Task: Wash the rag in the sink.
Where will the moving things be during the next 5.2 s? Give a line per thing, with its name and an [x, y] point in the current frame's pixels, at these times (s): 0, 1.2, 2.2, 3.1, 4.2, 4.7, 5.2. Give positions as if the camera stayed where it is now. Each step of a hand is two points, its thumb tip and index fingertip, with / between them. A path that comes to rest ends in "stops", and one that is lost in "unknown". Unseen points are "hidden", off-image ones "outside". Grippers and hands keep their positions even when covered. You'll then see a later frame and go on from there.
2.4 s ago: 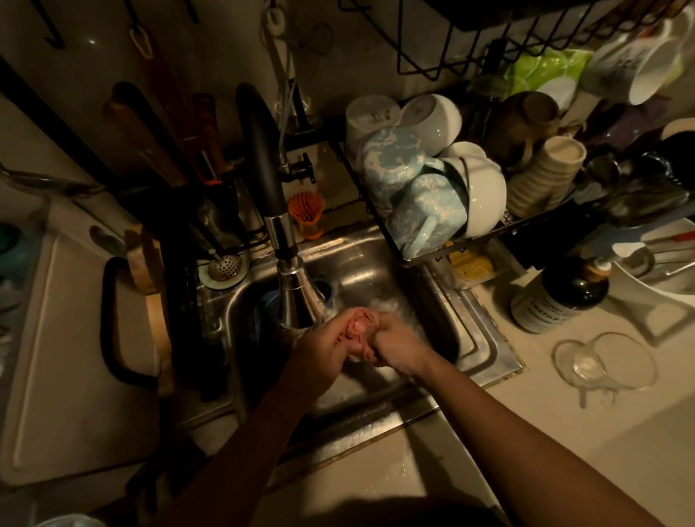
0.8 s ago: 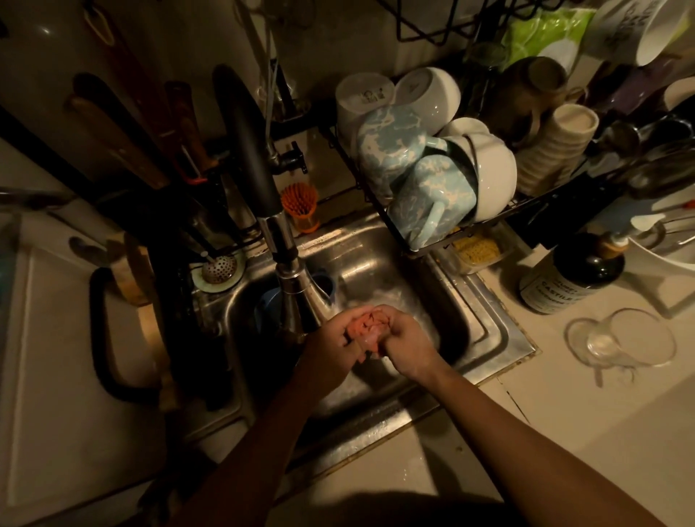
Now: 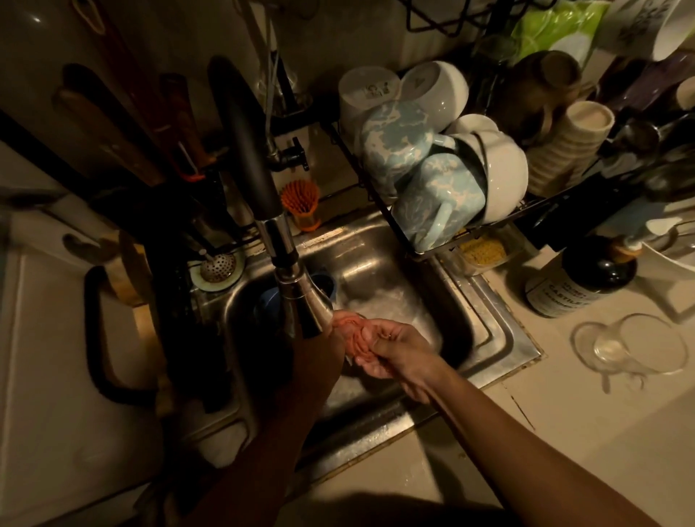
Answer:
left hand: [343, 325]/[336, 324] [346, 327]/[342, 326] [359, 335]/[364, 340] [342, 323]/[334, 318] [346, 321]/[343, 315] [335, 337]/[349, 326] [342, 321]/[331, 318]
right hand: [360, 334]/[350, 331] [365, 337]/[359, 333] [366, 333]/[351, 317] [363, 346]/[356, 345] [362, 330]/[356, 344] [357, 352]/[347, 324] [364, 328]/[354, 325]

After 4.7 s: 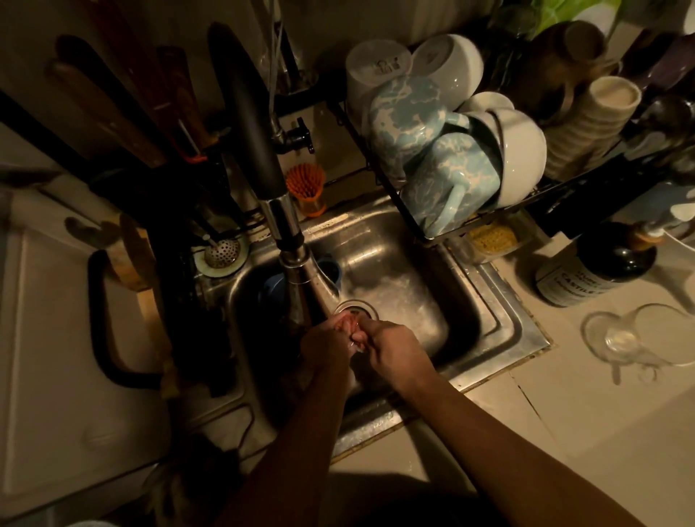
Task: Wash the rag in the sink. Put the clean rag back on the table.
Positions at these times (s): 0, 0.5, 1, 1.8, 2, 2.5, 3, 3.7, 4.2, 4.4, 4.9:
orange-red rag: [352, 329] [357, 320] [355, 327] [353, 328] [358, 329] [344, 321] [409, 337] outside hidden hidden hidden
left hand: [340, 324]/[355, 313] [348, 308]/[337, 305] [355, 314]/[338, 316] [345, 320]/[344, 318] [346, 320]/[343, 318] [343, 327]/[346, 321] [395, 331]/[386, 307] unknown
right hand: [363, 339]/[352, 311] [370, 315]/[359, 312] [364, 331]/[360, 324] [373, 325]/[362, 322] [367, 327]/[348, 327] [354, 336]/[349, 317] [415, 330]/[411, 313] outside unknown

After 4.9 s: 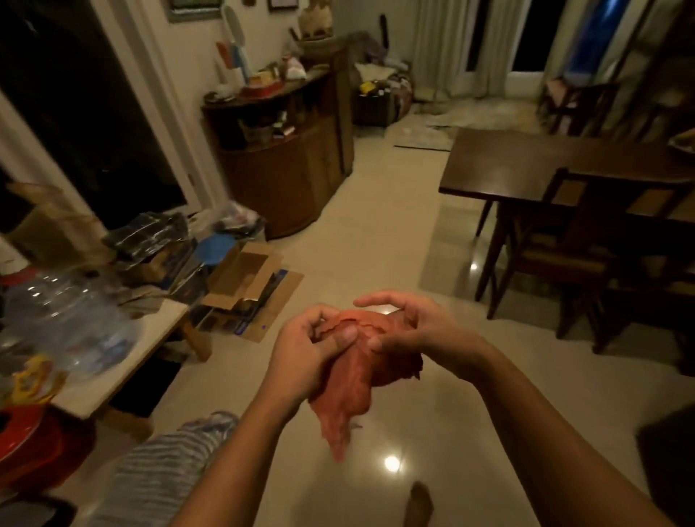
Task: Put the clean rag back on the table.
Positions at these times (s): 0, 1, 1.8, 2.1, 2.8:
orange-red rag: [355, 367] [373, 143] [403, 107] [418, 106] [453, 124]
left hand: [359, 329]/[350, 325] [364, 122]/[366, 122] [398, 86]/[399, 86] [414, 83]/[414, 87] [457, 109]/[458, 108]
right hand: [368, 340]/[358, 308] [379, 132]/[380, 128] [421, 115]/[418, 110] [437, 113]/[433, 113] [461, 132]/[459, 131]

